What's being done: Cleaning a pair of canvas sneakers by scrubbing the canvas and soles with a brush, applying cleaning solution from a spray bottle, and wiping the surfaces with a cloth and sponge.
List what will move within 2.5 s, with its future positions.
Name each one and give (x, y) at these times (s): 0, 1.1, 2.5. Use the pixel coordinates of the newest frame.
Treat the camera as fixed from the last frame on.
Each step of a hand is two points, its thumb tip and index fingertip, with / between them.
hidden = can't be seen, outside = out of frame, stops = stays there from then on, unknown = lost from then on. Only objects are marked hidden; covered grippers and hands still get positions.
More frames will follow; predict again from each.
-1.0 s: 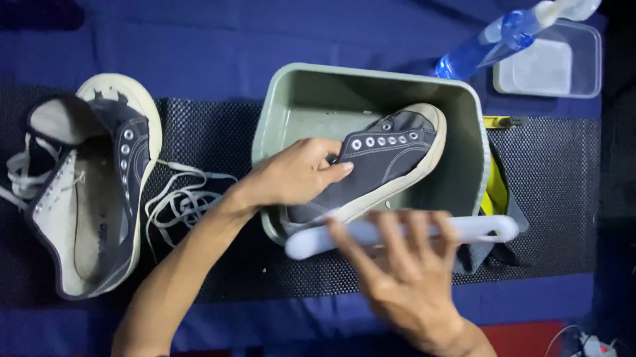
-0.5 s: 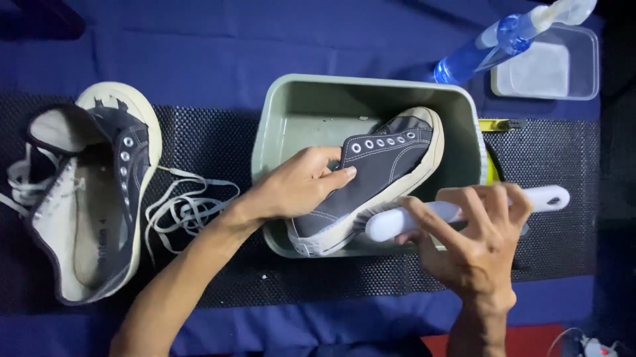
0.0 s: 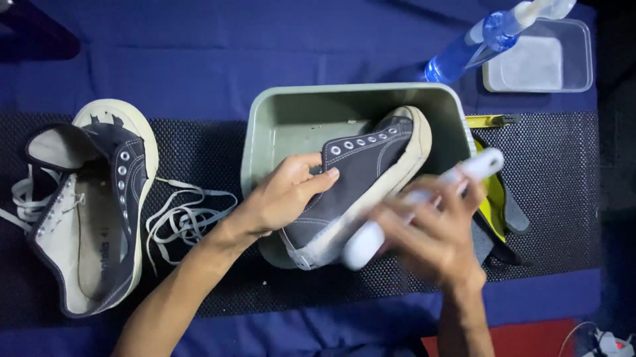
white long-handled scrub brush: (423, 205) (417, 207) (474, 159)
right hand: (390, 214)/(368, 211) (379, 219)/(362, 220) (418, 187)/(403, 198)

